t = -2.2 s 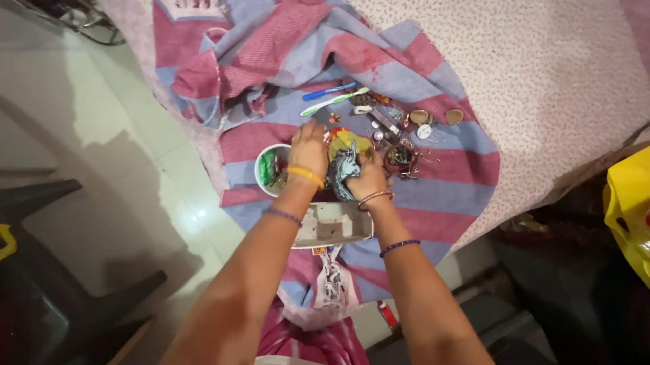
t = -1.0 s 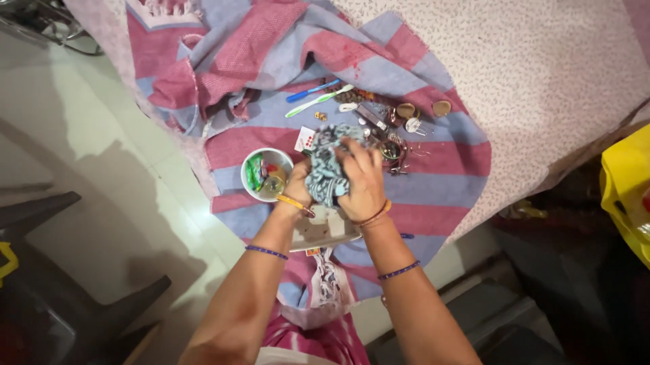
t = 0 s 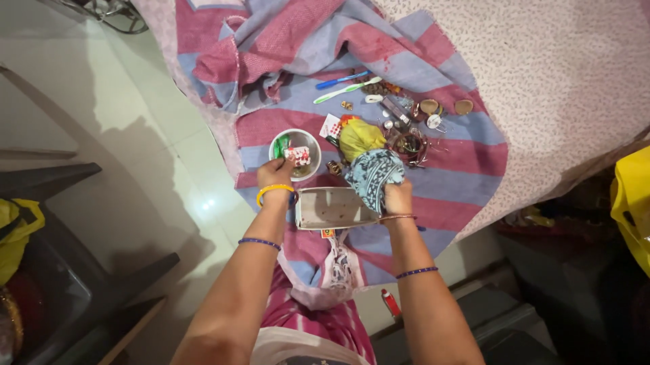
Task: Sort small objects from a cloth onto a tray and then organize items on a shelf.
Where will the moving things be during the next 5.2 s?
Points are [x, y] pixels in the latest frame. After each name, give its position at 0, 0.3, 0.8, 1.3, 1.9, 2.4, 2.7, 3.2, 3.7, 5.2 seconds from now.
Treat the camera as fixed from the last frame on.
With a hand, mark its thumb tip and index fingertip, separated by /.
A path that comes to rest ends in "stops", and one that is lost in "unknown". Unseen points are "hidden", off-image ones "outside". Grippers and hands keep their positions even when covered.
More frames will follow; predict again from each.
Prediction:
blue and black patterned cloth: [374, 176] [361, 169] [381, 177] [412, 174] [405, 158] [385, 175] [383, 182] [373, 178] [381, 188] [390, 186]
small knotted yellow bag: [360, 138] [363, 135] [373, 145] [385, 155] stops
white card of red bindis: [331, 127] [331, 127] [331, 127] [366, 121] [378, 156] [292, 144] [302, 152] [304, 150] stops
left hand: [293, 160]/[287, 161] [327, 134]/[323, 126] [334, 123]/[316, 109] [349, 130]/[341, 120] [362, 163]/[366, 158] [279, 151]/[277, 146] [292, 159]/[292, 152] [331, 145]/[333, 131] [349, 118]/[352, 101] [386, 122]/[381, 114]
right hand: [381, 183]/[378, 170] [363, 176]/[365, 158] [388, 183]/[393, 168] [414, 174]/[423, 163] [400, 156]/[386, 150] [390, 176]/[387, 163] [387, 182]/[387, 166] [380, 177]/[377, 168] [390, 189]/[390, 180] [397, 199]/[396, 180]

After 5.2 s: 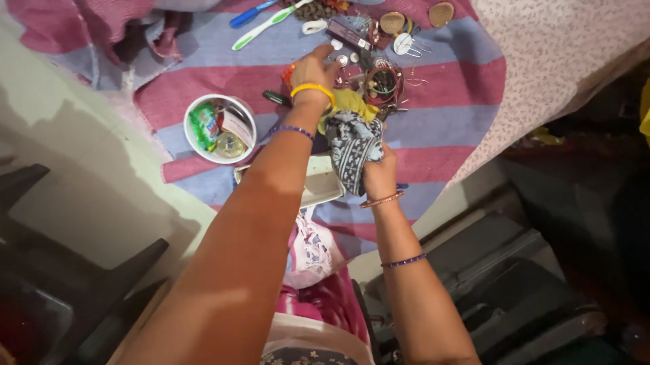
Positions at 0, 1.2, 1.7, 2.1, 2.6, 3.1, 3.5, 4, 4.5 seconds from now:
blue and black patterned cloth: [353, 147] [310, 158] [301, 174] [304, 189] [316, 156] [360, 145] [433, 150] [399, 174] [396, 168]
small knotted yellow bag: [348, 105] [348, 105] [348, 105] [348, 105] [336, 115] [347, 110] [445, 105] [445, 116] [445, 116]
small round silver-white button: [341, 60] hidden hidden [219, 132] hidden hidden hidden hidden hidden
left hand: [338, 60]/[330, 49] [309, 167]/[312, 162] [275, 181]/[279, 163] [219, 133]/[216, 126] [259, 148]/[251, 134] [303, 183]/[299, 168] [316, 181]/[308, 172] [291, 151]/[287, 151] [336, 141]/[330, 132]
right hand: [364, 162]/[360, 138] [313, 161]/[322, 144] [302, 176]/[299, 155] [307, 188]/[303, 173] [326, 156]/[330, 131] [371, 143]/[378, 123] [441, 156]/[443, 136] [410, 179]/[405, 164] [405, 176]/[401, 160]

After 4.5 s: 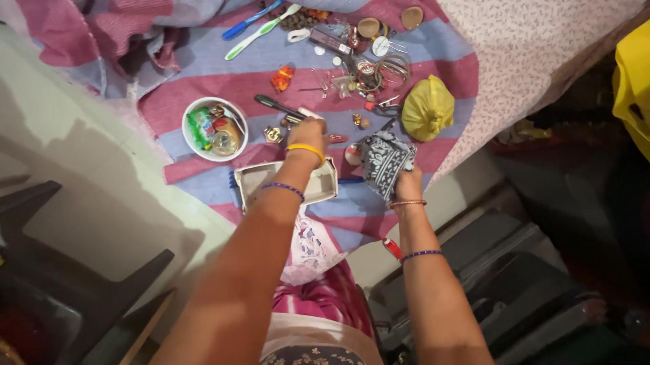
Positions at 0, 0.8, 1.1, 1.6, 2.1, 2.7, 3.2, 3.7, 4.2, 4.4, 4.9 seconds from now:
blue and black patterned cloth: [386, 161] [377, 162] [363, 152] [337, 142] [396, 153] [397, 175] [376, 156] [345, 142] [332, 120] [341, 127] [331, 160]
small pink hair clip: [337, 138] [339, 143] [339, 144] [269, 138] hidden hidden hidden hidden hidden hidden hidden
small gold earring: [356, 119] [356, 119] [356, 119] [356, 119] [356, 119] [359, 127] [361, 135] hidden hidden hidden hidden
small clear plastic pouch: [343, 86] [343, 86] [343, 86] [343, 86] [343, 86] [343, 86] [343, 86] [343, 86] [343, 86] [349, 86] [326, 118]
left hand: [328, 138]/[323, 130] [344, 144]/[333, 141] [341, 149]/[341, 143] [270, 145]/[266, 139] [288, 122]/[285, 113] [355, 129]/[363, 125] [359, 143]/[364, 134] [267, 140]/[264, 131] [234, 136]/[222, 124] [253, 128]/[247, 120] [315, 119]/[318, 114]
right hand: [395, 168]/[391, 153] [385, 166]/[384, 149] [370, 155]/[371, 142] [342, 143]/[339, 135] [405, 147]/[397, 138] [407, 177]/[401, 172] [382, 160]/[383, 142] [351, 141]/[352, 129] [342, 124]/[345, 88] [344, 129]/[350, 96] [349, 177]/[335, 139]

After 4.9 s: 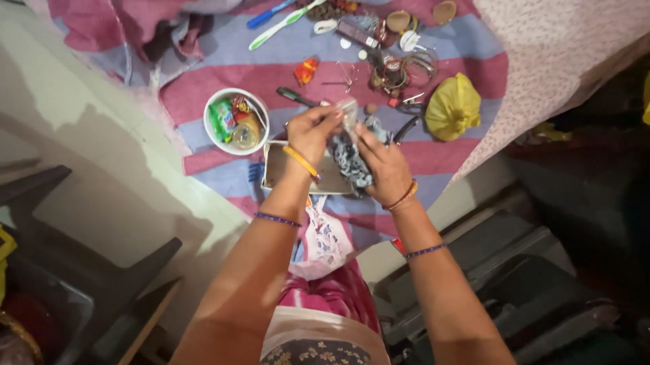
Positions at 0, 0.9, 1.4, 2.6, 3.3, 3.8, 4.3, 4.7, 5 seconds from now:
blue and black patterned cloth: [352, 157] [384, 143] [389, 151] [376, 162] [392, 171] [395, 177] [394, 168] [415, 162] [427, 152]
small clear plastic pouch: [347, 114] [361, 133] [345, 130] [354, 142] [372, 167] [375, 168] [375, 164] [367, 155] [368, 158]
left hand: [337, 115]/[340, 110] [353, 138]/[354, 134] [338, 136]/[339, 133] [347, 148]/[347, 151] [366, 171]/[354, 153] [365, 165]/[351, 144] [367, 169]/[354, 147] [357, 164]/[345, 145] [357, 163]/[346, 144]
right hand: [369, 175]/[358, 136] [395, 140]/[377, 131] [396, 147]/[389, 134] [368, 160]/[367, 135] [391, 160]/[379, 138] [390, 160]/[375, 145] [389, 155]/[377, 138] [429, 150]/[413, 124] [443, 142]/[425, 115]

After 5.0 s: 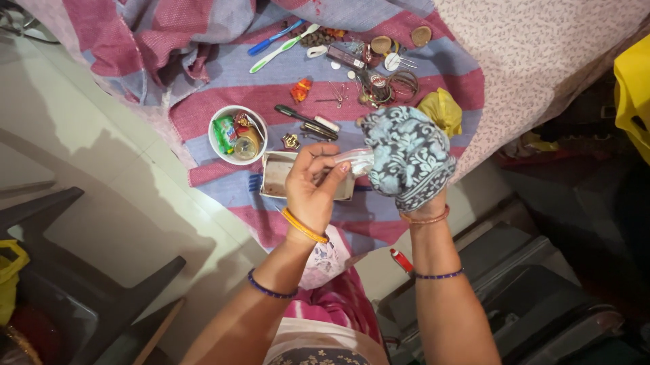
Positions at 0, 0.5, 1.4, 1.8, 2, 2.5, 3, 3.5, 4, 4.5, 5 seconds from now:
blue and black patterned cloth: [408, 156] [377, 161] [342, 175] [339, 173] [325, 172] [293, 174] [285, 171] [368, 169] [393, 170] [405, 161] [375, 146]
small clear plastic pouch: [354, 161] [348, 168] [316, 159] [286, 151] [269, 155] [249, 147] [245, 136] stops
safety pins: [338, 95] [338, 95] [338, 95] [338, 95] [338, 95] [338, 95] [338, 95] [338, 95] [343, 103] [347, 111] hidden
left hand: [345, 166]/[335, 149] [341, 168]/[329, 155] [310, 161]/[296, 148] [277, 159]/[264, 149] [262, 161]/[248, 151] [243, 156]/[233, 151] [250, 150]/[230, 138] [306, 137]/[305, 130] [346, 98]/[332, 89] [350, 120]/[349, 109] [348, 139]/[355, 133]
right hand: [422, 145]/[405, 124] [368, 161]/[365, 142] [340, 164]/[334, 150] [347, 159]/[332, 151] [331, 162]/[318, 155] [304, 165]/[293, 159] [290, 160]/[282, 156] [382, 162]/[369, 154] [406, 164]/[396, 158] [413, 160]/[409, 148] [385, 146]/[386, 134]

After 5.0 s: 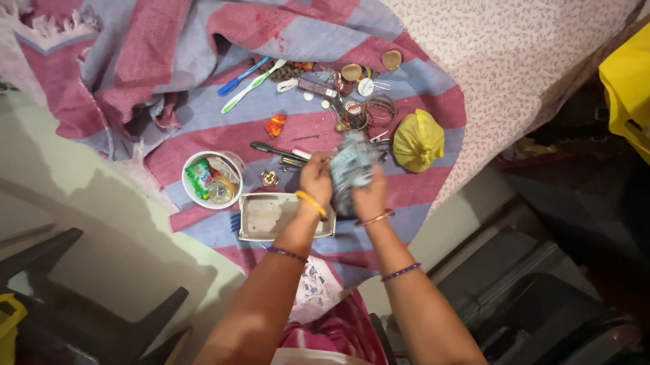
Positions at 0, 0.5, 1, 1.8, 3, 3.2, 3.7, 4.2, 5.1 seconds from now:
blue and black patterned cloth: [352, 170] [357, 182] [359, 184] [379, 187] [375, 171] [398, 162] [338, 182] [250, 179] [416, 195]
bunch of metal bangles: [355, 115] [355, 115] [348, 130] [308, 126] stops
long black and white hair clip: hidden hidden hidden [376, 139] [358, 159] [355, 162] [289, 157] [215, 163] [223, 159]
left hand: [326, 163]/[333, 157] [335, 119]/[324, 119] [335, 141]/[321, 145] [363, 142]/[357, 135] [366, 180]/[372, 177] [351, 174]/[355, 174] [288, 168]/[293, 168] [215, 174]/[213, 178] [381, 182]/[379, 177]
right hand: [362, 169]/[363, 156] [359, 183]/[360, 172] [361, 191]/[363, 174] [382, 197]/[378, 184] [379, 165]/[384, 149] [404, 152]/[400, 144] [343, 180]/[335, 174] [253, 175]/[248, 168] [425, 184]/[419, 175]

